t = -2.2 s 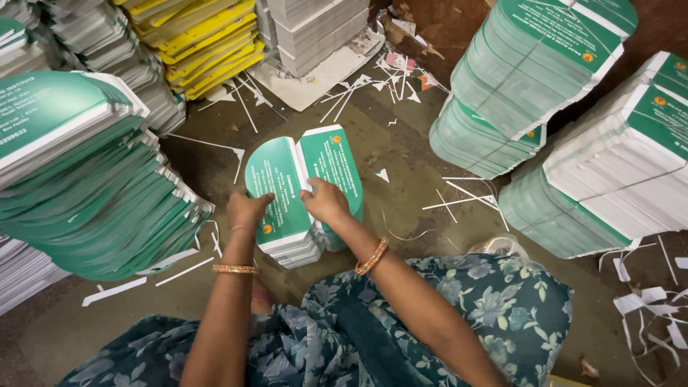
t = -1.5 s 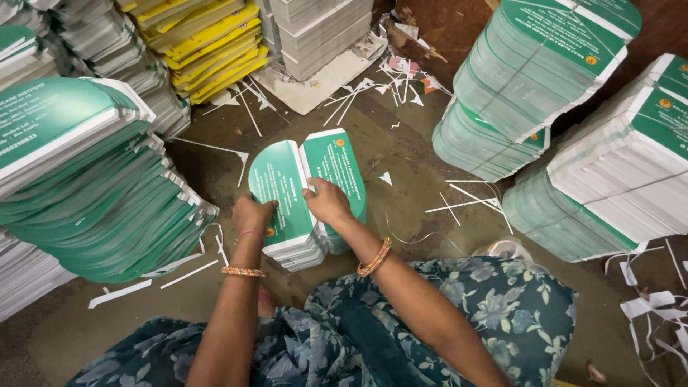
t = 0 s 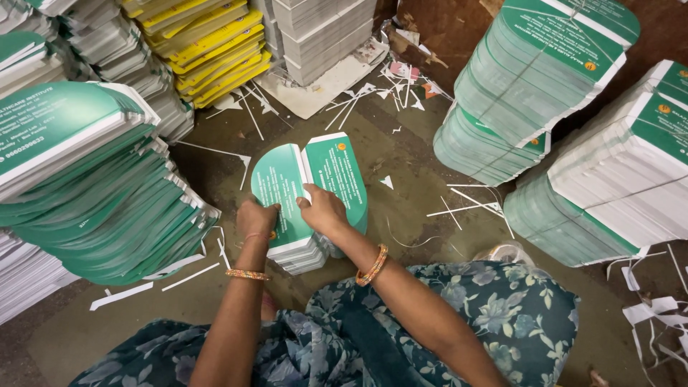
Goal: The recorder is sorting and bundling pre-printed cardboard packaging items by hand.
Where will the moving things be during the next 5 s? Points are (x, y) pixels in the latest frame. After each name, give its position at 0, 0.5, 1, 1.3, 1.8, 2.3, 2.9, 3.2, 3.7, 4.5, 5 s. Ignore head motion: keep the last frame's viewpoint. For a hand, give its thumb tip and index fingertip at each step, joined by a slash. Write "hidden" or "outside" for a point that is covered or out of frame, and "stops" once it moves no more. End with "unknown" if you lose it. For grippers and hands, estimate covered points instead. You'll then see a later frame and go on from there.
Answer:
thin batch of green printed cards: (283, 199) (284, 194) (315, 114) (343, 123) (349, 176) (348, 174) (343, 180) (340, 180) (340, 180) (345, 174) (343, 173)
double stack of green printed cards: (308, 205) (312, 225) (312, 225) (312, 225) (312, 225) (316, 204) (316, 201) (314, 200) (320, 198) (320, 186) (318, 186)
left hand: (280, 207)/(262, 202) (277, 204)/(256, 201) (258, 153)/(265, 136) (297, 154)/(301, 153) (306, 143)/(307, 134) (275, 181)/(258, 190) (278, 188)/(271, 201) (279, 187)/(274, 198) (300, 132)/(283, 128) (339, 129)/(320, 138) (338, 129)/(322, 140)
right hand: (299, 200)/(307, 185) (303, 198)/(303, 194) (331, 150)/(333, 145) (379, 140)/(377, 132) (380, 169)/(375, 164) (371, 169)/(369, 169) (359, 183)/(376, 193) (358, 186)/(374, 191) (362, 227)/(374, 228) (354, 235)/(348, 235) (350, 234)/(349, 235)

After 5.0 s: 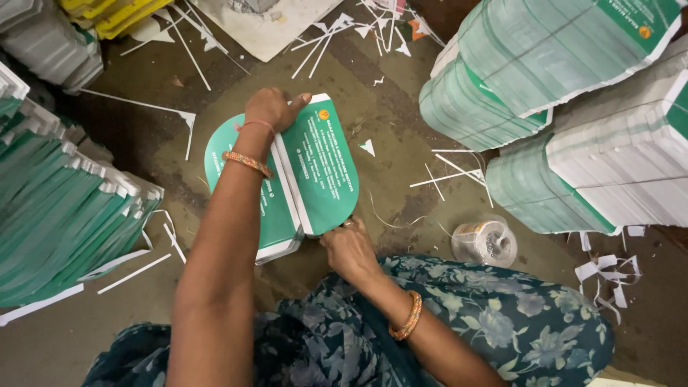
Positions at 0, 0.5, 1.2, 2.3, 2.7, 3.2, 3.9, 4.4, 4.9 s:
thin batch of green printed cards: (320, 166) (320, 180) stops
thin white tying string: (396, 226) (396, 226) (407, 223) (355, 105) (194, 147) (276, 140) (408, 137) (449, 40) (168, 137)
left hand: (309, 96)/(287, 107) (261, 86)/(243, 80) (219, 243)/(206, 240) (128, 122)/(145, 141) (181, 159)/(189, 142) (246, 178)/(263, 169) (256, 183)/(265, 187) (244, 176)/(243, 176) (204, 172)/(214, 173)
right hand: (327, 241)/(326, 241) (333, 266)/(341, 258) (360, 201)/(368, 199) (357, 70)/(354, 94) (330, 58)/(324, 89) (302, 33)/(291, 58) outside outside (116, 75)/(155, 99)

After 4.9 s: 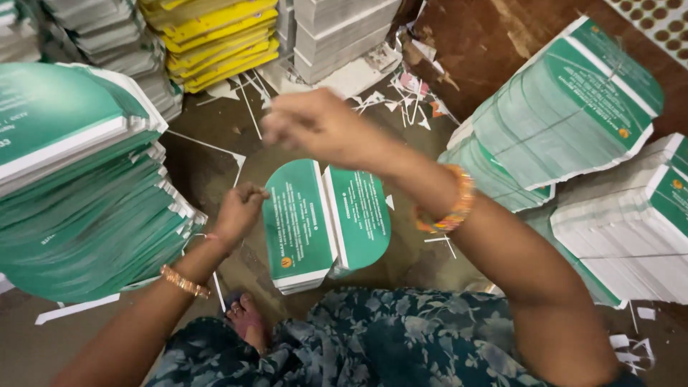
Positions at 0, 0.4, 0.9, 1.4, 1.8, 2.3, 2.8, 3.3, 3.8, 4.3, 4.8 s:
thin white tying string: (265, 167) (258, 174) (250, 182) (292, 204) (286, 200) (272, 191) (283, 219) (272, 219) (260, 213) (267, 214) (274, 224)
left hand: (262, 199)/(269, 201) (287, 230)/(297, 216) (283, 203)/(289, 202) (288, 206)/(291, 166) (283, 203)/(265, 204) (230, 174)/(240, 201) (238, 200)/(243, 220) (244, 207)/(255, 215) (228, 203)/(240, 206) (239, 202)/(246, 216) (244, 200)/(255, 217)
right hand: (267, 124)/(275, 140) (157, 222)/(173, 218) (206, 152)/(208, 141) (292, 216)/(287, 208) (290, 209)/(291, 211) (296, 182)/(297, 196) (297, 198)/(310, 201) (286, 232)/(293, 229) (264, 207)/(273, 225) (273, 231)/(295, 234) (289, 255)/(293, 251)

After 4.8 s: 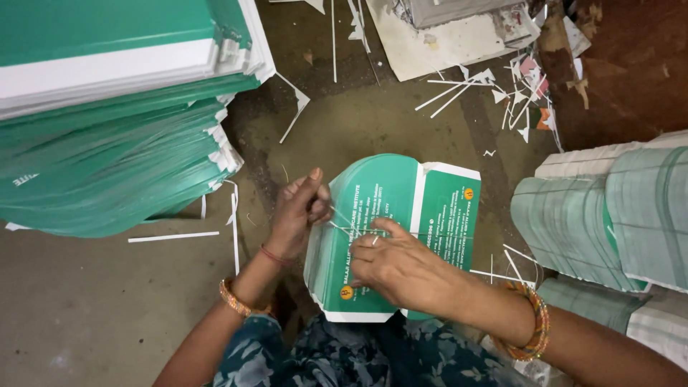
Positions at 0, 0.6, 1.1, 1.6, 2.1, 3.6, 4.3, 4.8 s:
thin white tying string: (344, 228) (323, 229) (336, 232) (372, 195) (346, 225) (341, 196) (342, 217) (332, 195)
left hand: (314, 172)/(318, 199) (308, 169)/(319, 191) (330, 187)/(344, 203) (336, 194)/(336, 214) (317, 176)/(331, 199) (310, 176)/(312, 194) (331, 195)/(339, 209) (291, 181)/(313, 183)
right hand: (356, 287)/(363, 283) (321, 253)/(336, 264) (338, 290)/(351, 279) (417, 190)/(424, 184) (387, 257)/(365, 237) (373, 202)/(368, 208) (348, 228)/(347, 212) (351, 208)/(345, 210)

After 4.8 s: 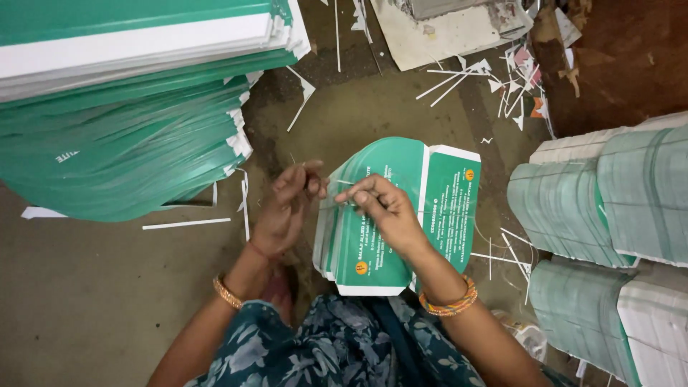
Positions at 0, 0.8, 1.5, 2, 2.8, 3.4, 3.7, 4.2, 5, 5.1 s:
thin white tying string: (340, 183) (332, 189) (352, 197) (346, 204) (359, 204) (345, 181) (336, 196) (336, 203) stops
left hand: (302, 169)/(321, 172) (294, 147)/(307, 152) (332, 156)/(342, 171) (326, 180)/(330, 174) (346, 203)/(350, 206) (329, 196)/(336, 200) (326, 192)/(335, 197) (316, 196)/(322, 192) (330, 206)/(332, 201) (336, 211)/(339, 204)
right hand: (357, 194)/(352, 196) (352, 202)/(350, 207) (355, 205)/(343, 198) (357, 200)/(349, 204) (367, 196)/(361, 197) (342, 172)/(338, 158) (341, 205)/(340, 193) (348, 203)/(346, 201) (344, 202)/(341, 205) (343, 204)/(340, 205)

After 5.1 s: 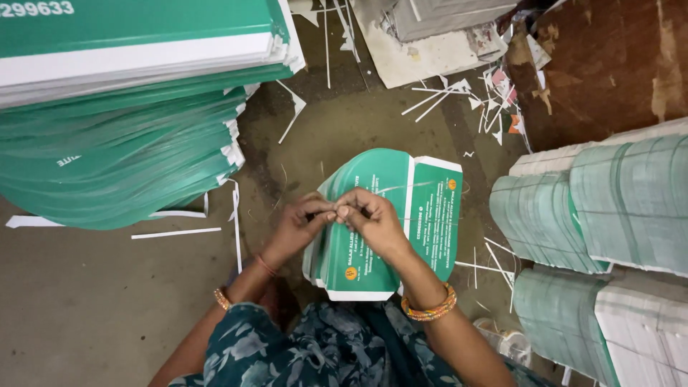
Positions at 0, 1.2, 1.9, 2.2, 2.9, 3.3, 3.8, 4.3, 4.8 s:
left hand: (333, 217)/(335, 210) (338, 219)/(328, 218) (327, 205)/(337, 206) (331, 198)/(343, 198) (282, 208)/(286, 194) (333, 220)/(313, 211) (337, 231)/(310, 213) (342, 237)/(326, 209) (353, 251)/(334, 232)
right hand: (340, 210)/(337, 211) (342, 214)/(335, 209) (350, 211)/(352, 209) (375, 198)/(369, 195) (482, 196)/(467, 194) (471, 212)/(430, 216) (454, 210)/(418, 213) (449, 224)/(451, 218) (391, 238)/(405, 222)

